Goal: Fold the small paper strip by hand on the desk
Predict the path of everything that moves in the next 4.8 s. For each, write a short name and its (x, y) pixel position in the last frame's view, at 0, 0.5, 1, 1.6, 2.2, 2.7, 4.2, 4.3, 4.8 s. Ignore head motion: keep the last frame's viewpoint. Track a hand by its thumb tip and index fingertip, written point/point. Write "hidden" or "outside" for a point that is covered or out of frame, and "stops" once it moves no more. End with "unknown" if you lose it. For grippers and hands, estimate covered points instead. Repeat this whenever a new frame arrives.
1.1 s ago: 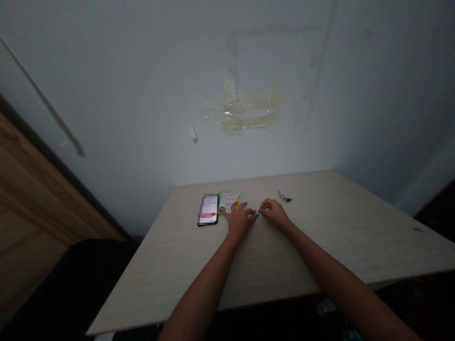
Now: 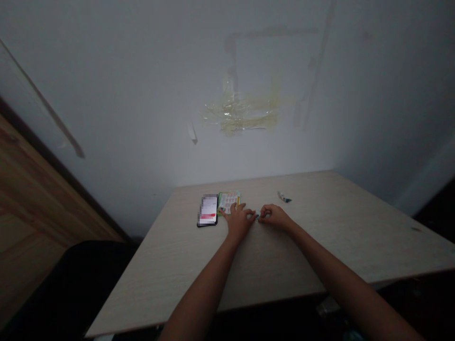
right hand: (261, 220)/(261, 218) (261, 212)/(265, 210) (261, 213)/(262, 212) (261, 208)/(262, 207) (260, 212)/(260, 210) (261, 215)/(261, 214) (260, 212)/(261, 211) (260, 211)/(261, 210) (260, 208)/(261, 208)

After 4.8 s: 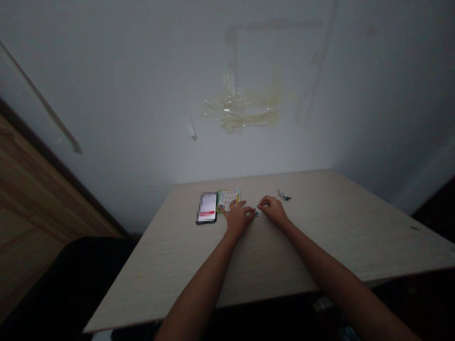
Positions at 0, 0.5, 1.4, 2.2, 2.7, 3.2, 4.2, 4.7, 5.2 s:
small folded patterned paper: (257, 213) (258, 214) (258, 214) (258, 214) (258, 213) (256, 214) (256, 211) (260, 203) (257, 209)
left hand: (255, 213)/(254, 211) (256, 213)/(254, 211) (255, 213)/(254, 210) (255, 213)/(254, 211) (255, 213)/(254, 211) (254, 214)/(252, 210) (252, 210)/(251, 208) (250, 208)/(249, 202) (253, 212)/(253, 210)
right hand: (259, 206)/(261, 206) (259, 210)/(261, 208) (260, 217)/(262, 215) (260, 211)/(262, 210) (260, 207)/(261, 207) (260, 211)/(261, 208) (260, 209)/(260, 206) (263, 203)/(265, 204) (260, 212)/(259, 209)

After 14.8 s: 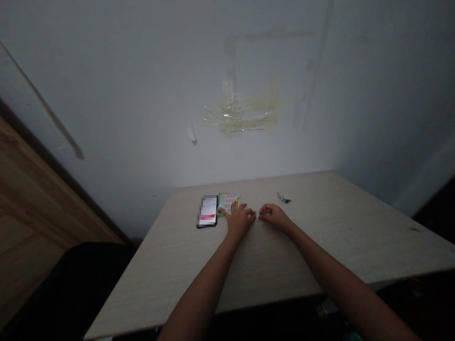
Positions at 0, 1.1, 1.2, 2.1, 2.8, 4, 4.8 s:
right hand: (260, 216)/(260, 215) (260, 216)/(261, 214) (260, 217)/(260, 215) (260, 216)/(261, 215) (260, 215)/(261, 214) (261, 206)/(262, 206) (261, 212)/(261, 210)

